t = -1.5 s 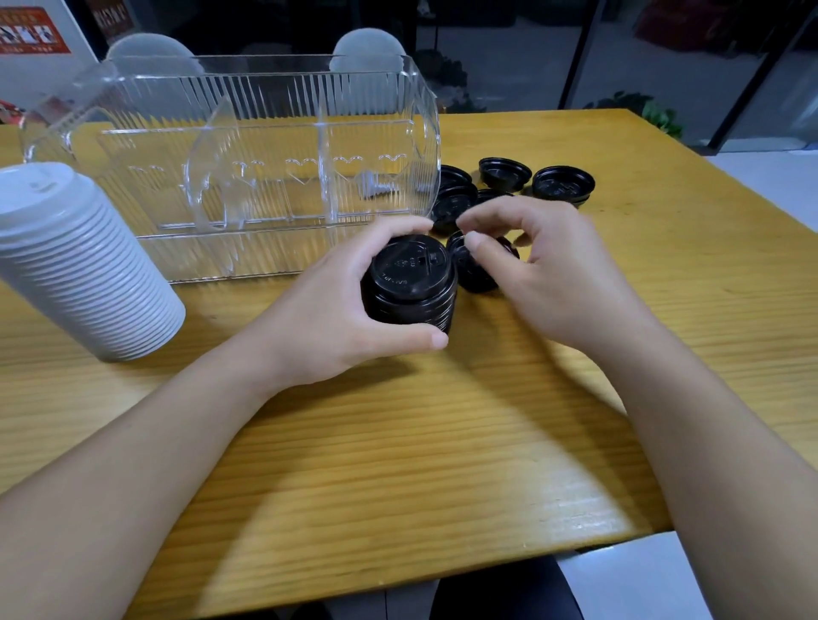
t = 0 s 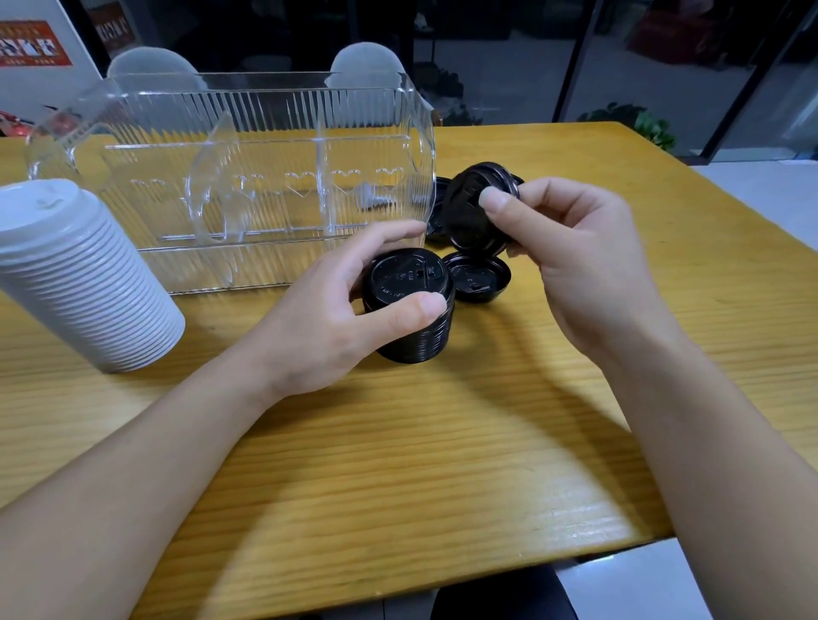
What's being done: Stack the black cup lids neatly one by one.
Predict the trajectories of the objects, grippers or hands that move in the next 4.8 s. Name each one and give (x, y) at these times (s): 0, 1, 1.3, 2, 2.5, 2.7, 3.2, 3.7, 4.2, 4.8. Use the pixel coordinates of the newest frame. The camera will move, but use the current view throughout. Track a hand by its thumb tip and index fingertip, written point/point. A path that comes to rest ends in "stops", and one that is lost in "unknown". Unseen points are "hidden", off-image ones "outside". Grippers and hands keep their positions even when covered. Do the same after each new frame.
black cup lid: (481, 208) (423, 227) (426, 233) (415, 272) (413, 280) (413, 280) (401, 271) (404, 270) (405, 270) (401, 282)
black cup lid: (478, 276) (478, 276) (478, 276) (478, 276) (478, 276) (478, 276) (478, 276) (469, 273) (472, 262) (468, 219)
left hand: (434, 305)/(426, 230) (422, 286)/(390, 205) (416, 279)/(398, 215) (441, 339)/(410, 206) (438, 347)/(407, 202) (439, 349)/(418, 222) (429, 327)/(423, 232) (433, 325)/(423, 232) (434, 328)/(426, 231) (443, 309)/(406, 186)
right hand: (493, 208)/(504, 236) (461, 237)/(454, 187) (448, 261)/(450, 187) (427, 296)/(425, 241) (424, 310)/(416, 248) (421, 315)/(420, 248) (466, 259)/(461, 252) (457, 296)/(458, 295) (460, 277)/(470, 281) (508, 183)/(478, 197)

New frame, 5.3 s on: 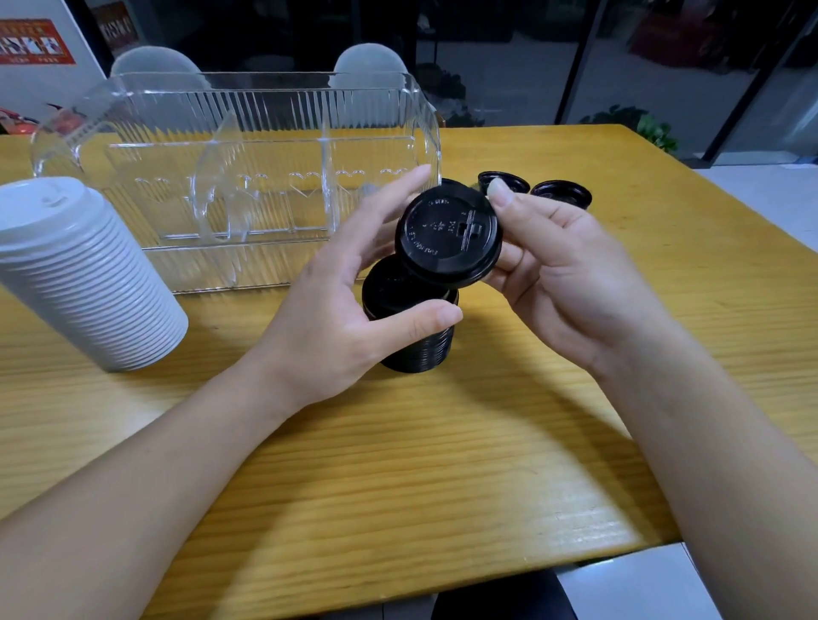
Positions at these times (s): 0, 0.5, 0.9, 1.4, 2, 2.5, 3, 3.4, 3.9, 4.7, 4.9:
black cup lid: (449, 235) (425, 252) (416, 272) (416, 284) (420, 283) (417, 282) (420, 279) (419, 281) (416, 281) stops
black cup lid: (454, 216) (454, 216) (454, 216) (454, 216) (454, 216) (454, 216) (457, 220) (468, 248) (479, 237) (452, 199) (452, 209)
black cup lid: (495, 218) (495, 218) (495, 218) (495, 218) (495, 218) (495, 218) (504, 222) (510, 225) (516, 232) stops
left hand: (450, 310)/(419, 187) (444, 300)/(409, 227) (452, 346)/(404, 182) (444, 360)/(398, 180) (453, 361)/(420, 208) (455, 321)/(440, 261) (451, 319)/(438, 261) (449, 320)/(438, 259) (450, 322)/(439, 258) (433, 284)/(412, 182) (430, 282)/(417, 186)
right hand: (494, 198)/(461, 213) (436, 277)/(439, 215) (429, 285)/(429, 238) (432, 309)/(430, 252) (426, 323)/(426, 241) (491, 238)/(484, 220) (455, 245)/(450, 214) (473, 286)/(473, 266) (491, 246)/(485, 251) (470, 251)/(474, 200) (461, 266)/(486, 167)

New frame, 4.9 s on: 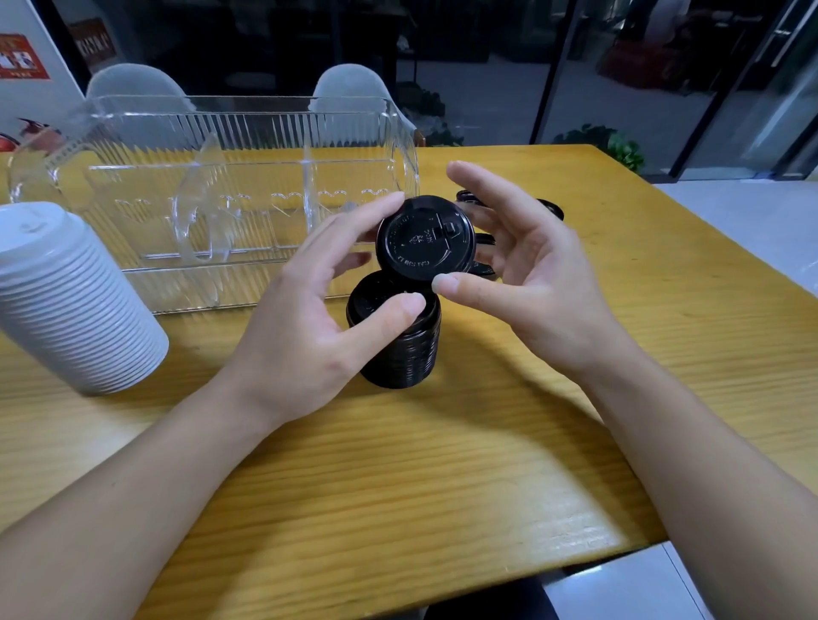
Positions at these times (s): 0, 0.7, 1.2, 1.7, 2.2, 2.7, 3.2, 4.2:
stack of black cup lids: (396, 331) (397, 330) (407, 328) (407, 326) (407, 324) stops
black cup lid: (426, 240) (432, 263) (408, 295) stops
black cup lid: (483, 252) (483, 252) (483, 252) (483, 252) (483, 252) (483, 252) (484, 254) (462, 245)
left hand: (410, 300)/(396, 209) (433, 357)/(398, 264) (431, 362)/(394, 233) (431, 371)/(395, 219) (429, 367)/(390, 216) (428, 337)/(413, 241) (416, 313)/(418, 260) (417, 315)/(416, 255)
right hand: (440, 285)/(461, 191) (443, 288)/(438, 227) (421, 319)/(410, 259) (412, 323)/(417, 257) (419, 319)/(410, 258) (451, 260)/(445, 229) (480, 282)/(477, 255) (468, 257)/(482, 255)

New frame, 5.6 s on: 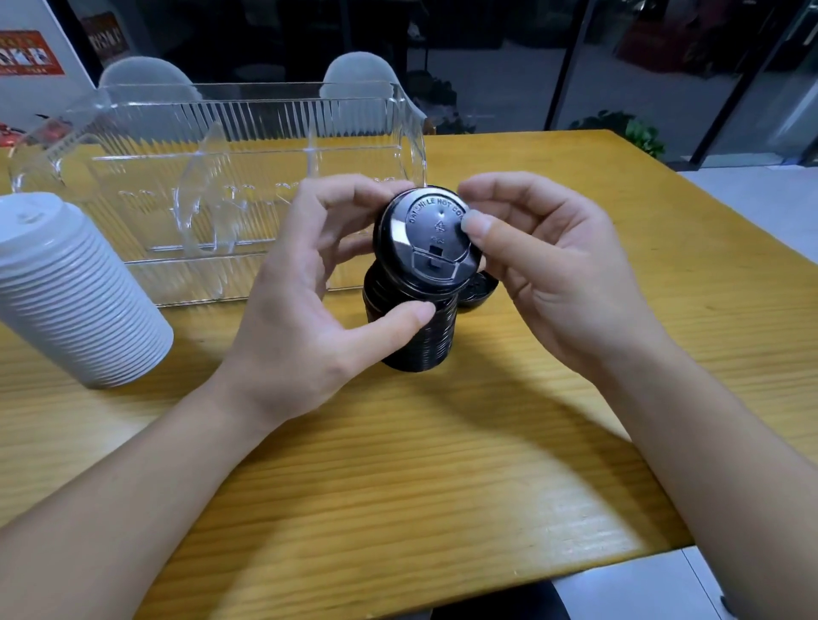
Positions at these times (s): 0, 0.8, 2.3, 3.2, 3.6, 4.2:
black cup lid: (429, 240) (406, 272) (417, 285) (413, 278) (416, 277) (420, 283)
black cup lid: (477, 288) (477, 288) (477, 288) (477, 288) (470, 275) (502, 202)
left hand: (420, 312)/(376, 214) (444, 324)/(396, 231) (435, 348)/(403, 212) (437, 337)/(421, 239) (432, 319)/(420, 247) (438, 329)/(426, 249)
right hand: (472, 228)/(465, 199) (402, 328)/(421, 204) (428, 311)/(418, 230) (482, 253)/(467, 241) (459, 304)/(460, 305) (539, 184)/(521, 214)

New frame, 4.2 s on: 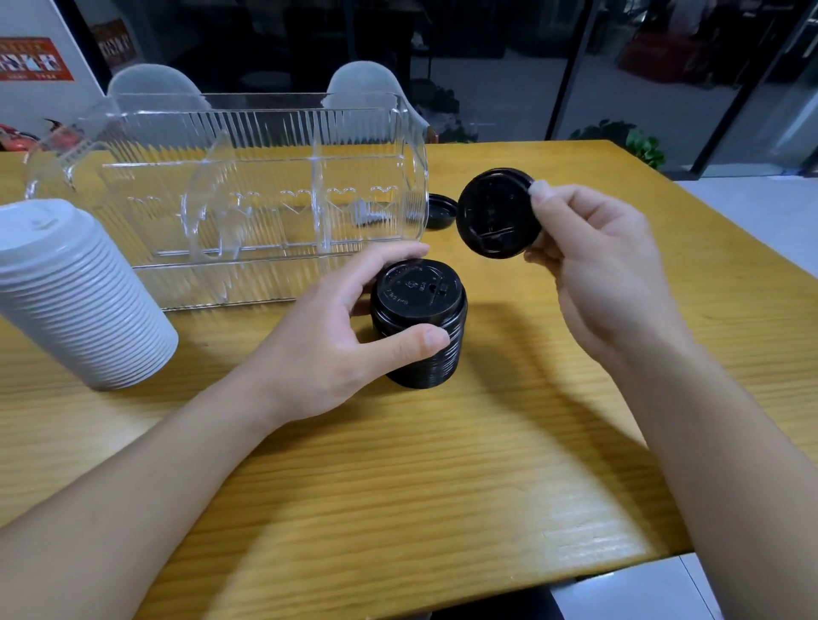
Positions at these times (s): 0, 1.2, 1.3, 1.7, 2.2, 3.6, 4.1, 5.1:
stack of black cup lids: (419, 322) (416, 335) (418, 330) (415, 327) (416, 326) (410, 297) (410, 293) (398, 300)
black cup lid: (500, 213) (417, 260) (426, 255) (418, 283) (415, 292) (408, 262) (408, 260) (397, 267)
black cup lid: (489, 199) (489, 199) (489, 199) (489, 199) (489, 199) (489, 199) (473, 183) (467, 293)
black cup lid: (438, 211) (438, 211) (438, 211) (438, 211) (438, 211) (438, 211) (438, 211) (456, 255)
black cup lid: (549, 212) (549, 212) (549, 212) (549, 212) (549, 212) (549, 212) (539, 186) (498, 238)
left hand: (438, 335)/(426, 257) (450, 328)/(389, 229) (459, 351)/(399, 221) (449, 355)/(403, 236) (441, 358)/(399, 221) (437, 311)/(409, 234) (433, 312)/(411, 236) (419, 310)/(402, 246)
right hand: (537, 195)/(519, 224) (427, 296)/(438, 225) (439, 277)/(446, 225) (435, 295)/(431, 252) (430, 316)/(420, 259) (477, 230)/(506, 193) (454, 184)/(485, 209) (462, 288)/(469, 272)

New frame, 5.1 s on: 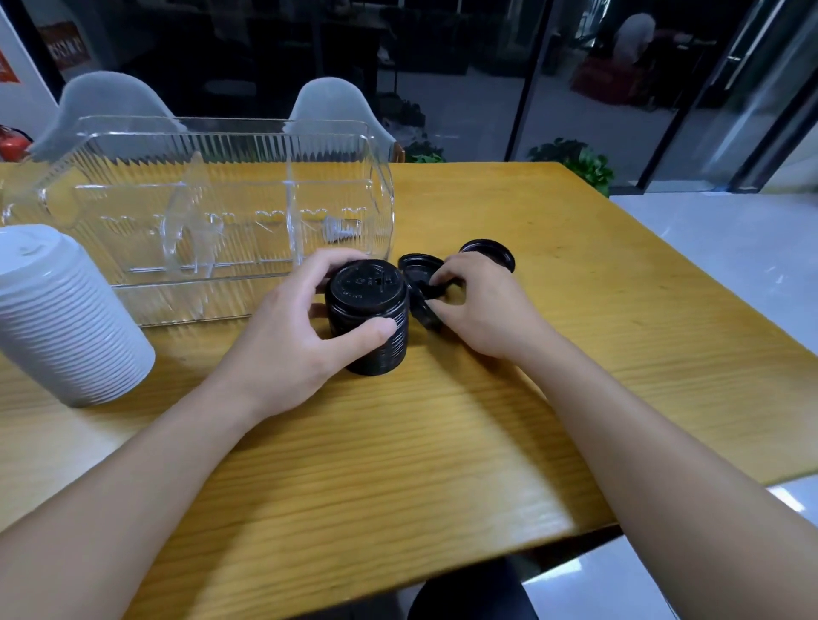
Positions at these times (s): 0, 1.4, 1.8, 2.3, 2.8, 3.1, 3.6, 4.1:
stack of black cup lids: (369, 316) (386, 328) (386, 338) (386, 338) (387, 334) (388, 334) (387, 332) (385, 326)
black cup lid: (368, 288) (384, 299) (380, 307) hidden hidden hidden hidden hidden
black cup lid: (431, 308) (445, 235) (409, 254) (397, 276) (387, 295) stops
left hand: (388, 324)/(373, 267) (411, 335)/(382, 257) (419, 328)/(378, 217) (412, 327)/(381, 244) (416, 365)/(376, 250) (406, 367)/(375, 248) (410, 367)/(386, 264) (396, 326)/(387, 266)
right hand: (428, 302)/(434, 288) (486, 227)/(474, 244) (459, 240)/(438, 258) (408, 310)/(411, 246) (400, 320)/(398, 269) (401, 326)/(393, 277) (391, 332)/(395, 264) (425, 297)/(419, 272)

